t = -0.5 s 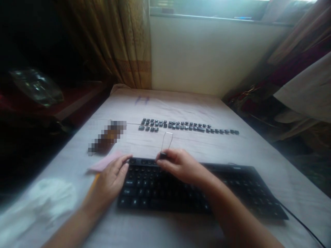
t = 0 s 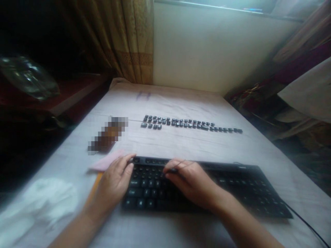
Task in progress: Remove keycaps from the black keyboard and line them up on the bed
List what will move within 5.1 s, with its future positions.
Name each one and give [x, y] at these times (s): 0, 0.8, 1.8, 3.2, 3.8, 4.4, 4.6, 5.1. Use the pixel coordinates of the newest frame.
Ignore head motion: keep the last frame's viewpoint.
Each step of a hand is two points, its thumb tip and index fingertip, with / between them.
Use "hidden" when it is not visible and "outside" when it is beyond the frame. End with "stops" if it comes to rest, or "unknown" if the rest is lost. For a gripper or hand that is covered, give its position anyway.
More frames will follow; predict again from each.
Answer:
wire keycap puller: [174, 169] [191, 151] [174, 180] [172, 123] [171, 125] [191, 121] [217, 127] [205, 146]
black keycap: [163, 176] [169, 164] [150, 179] [165, 127] stops
left hand: [131, 164]/[135, 156] [137, 172]/[137, 155] [147, 185]/[149, 178] [127, 162]/[130, 154] [128, 163]/[132, 155] [128, 164]/[131, 155] [130, 163]/[132, 155] [141, 149]/[142, 145]
right hand: [166, 173]/[162, 175] [179, 154]/[176, 157] [166, 179]/[157, 177] [167, 128]/[166, 126] [165, 130]/[164, 127] [184, 117]/[181, 124] [215, 116]/[204, 128] [194, 139]/[194, 147]

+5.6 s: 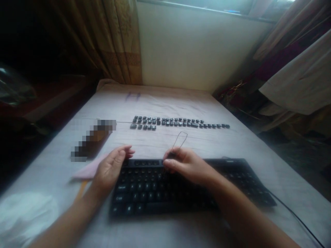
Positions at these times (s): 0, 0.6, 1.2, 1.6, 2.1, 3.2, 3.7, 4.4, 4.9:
wire keycap puller: [173, 155] [165, 169] [168, 168] [169, 163] [177, 154] [172, 171] [159, 172] [171, 125] [166, 125]
black keycap: hidden [157, 177] [157, 177] [158, 176] [160, 170] [150, 170] [146, 171] [163, 127] [157, 128]
left hand: [125, 150]/[130, 148] [127, 151]/[132, 149] [129, 153]/[135, 151] [131, 155]/[136, 152] [131, 157]/[137, 152] [147, 177]/[148, 174] [147, 175]/[146, 173] [126, 154]/[129, 153] [125, 151]/[130, 152]
right hand: [163, 163]/[163, 162] [158, 174]/[154, 176] [160, 174]/[158, 175] [161, 171]/[160, 171] [163, 162]/[164, 162] [158, 169]/[152, 170] [152, 174]/[149, 170] [166, 131]/[164, 128] [161, 130]/[159, 127]

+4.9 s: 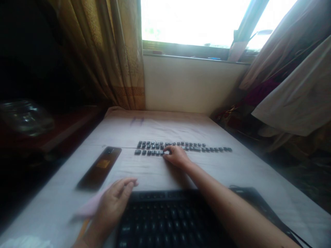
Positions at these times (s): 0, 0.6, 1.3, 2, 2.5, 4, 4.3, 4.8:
wire keycap puller: [170, 150] [170, 150] [218, 153] [201, 182] [185, 198] [195, 183] [189, 193] [186, 219]
black keycap: hidden hidden hidden hidden [179, 214] [181, 204] [176, 205] [161, 217]
left hand: [132, 182]/[135, 181] [132, 183]/[135, 182] [132, 183]/[135, 181] [136, 185]/[136, 183] [136, 186]/[137, 183] [143, 199]/[150, 192] [146, 204]/[149, 192] [162, 220]/[161, 222]
right hand: [165, 155]/[163, 152] [165, 156]/[163, 151] [212, 144]/[201, 158] [190, 191]/[189, 188] [179, 207]/[175, 206] [182, 191]/[180, 196] [179, 198]/[175, 201] [172, 221]/[167, 219]

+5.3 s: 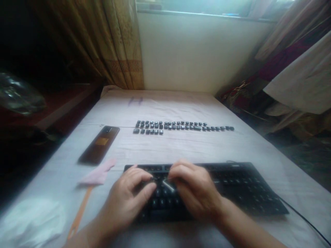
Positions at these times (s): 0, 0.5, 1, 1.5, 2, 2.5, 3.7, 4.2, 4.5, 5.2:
wire keycap puller: [171, 183] [164, 190] [182, 133] [174, 130] [173, 130] [191, 127] [187, 161] [183, 173] [183, 173] [183, 166]
black keycap: [154, 180] [154, 184] [172, 134] [166, 132] stops
left hand: [153, 185]/[153, 185] [156, 188]/[156, 187] [127, 159]/[132, 158] [127, 157]/[132, 160] [127, 158]/[132, 160] [129, 158]/[133, 161] [131, 160]/[134, 163] [131, 160]/[134, 164] [134, 162]/[136, 165] [135, 166]/[138, 166]
right hand: [175, 178]/[167, 184] [158, 189]/[156, 185] [174, 137]/[172, 134] [167, 134]/[167, 131] [168, 134]/[167, 132] [182, 121]/[178, 129] [179, 169]/[178, 170] [176, 178]/[173, 179] [175, 179]/[173, 179] [176, 173]/[175, 175]

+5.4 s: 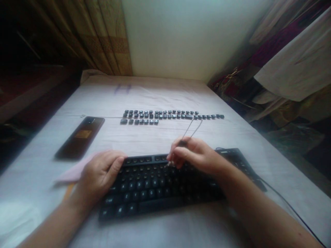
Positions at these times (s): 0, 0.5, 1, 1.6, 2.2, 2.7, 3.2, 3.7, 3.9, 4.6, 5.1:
wire keycap puller: [183, 143] [177, 156] [169, 170] [151, 181] [175, 119] [169, 122] [172, 120] [231, 122] [269, 117] [262, 137] [246, 133]
black keyboard: [185, 181] [185, 181] [185, 181] [185, 181] [185, 181] [185, 181] [185, 181] [185, 181] [185, 181] [190, 181] [178, 184]
black keycap: [169, 165] [159, 166] [145, 174] [142, 173] [164, 120] [161, 123] stops
left hand: [122, 160]/[126, 159] [140, 178]/[141, 170] [143, 178]/[145, 179] [140, 175]/[144, 178] [110, 150]/[114, 149] [112, 150]/[117, 150] [113, 150]/[117, 150] [116, 152]/[119, 151] [116, 153]/[118, 152] [111, 151]/[121, 148] [109, 149]/[118, 147]
right hand: [170, 152]/[170, 158] [164, 163]/[160, 165] [156, 175]/[148, 174] [146, 180]/[144, 172] [166, 122]/[164, 121] [163, 124]/[161, 121] [165, 122]/[162, 119] [220, 110]/[202, 123] [260, 103]/[238, 117] [263, 125]/[246, 136] [250, 117]/[239, 131]

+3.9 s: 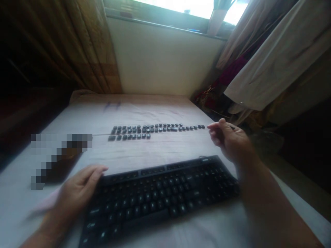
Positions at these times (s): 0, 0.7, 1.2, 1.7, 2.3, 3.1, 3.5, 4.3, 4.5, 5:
wire keycap puller: [228, 129] [231, 145] [218, 142] [182, 132] [150, 170] [152, 178] [161, 169] [151, 201] [150, 201] [143, 196]
black keyboard: [168, 194] [170, 192] [161, 196] [158, 198] [153, 196] stops
black keycap: hidden hidden hidden hidden [145, 188] [145, 188] [145, 187] [131, 194] stops
left hand: [102, 171]/[105, 170] [97, 170]/[108, 166] [94, 168]/[105, 165] [95, 169]/[106, 168] [96, 169]/[107, 169] [97, 169]/[108, 169] [96, 170]/[108, 170] [131, 200]/[133, 189] [130, 198]/[135, 194] [131, 197]/[134, 190]
right hand: [219, 119]/[208, 130] [229, 134]/[220, 145] [218, 129]/[213, 141] [172, 134]/[173, 139] [143, 180]/[141, 183] [145, 182]/[143, 186] [151, 174]/[148, 179] [141, 200]/[129, 201] [139, 200]/[127, 200] [135, 197]/[130, 192]

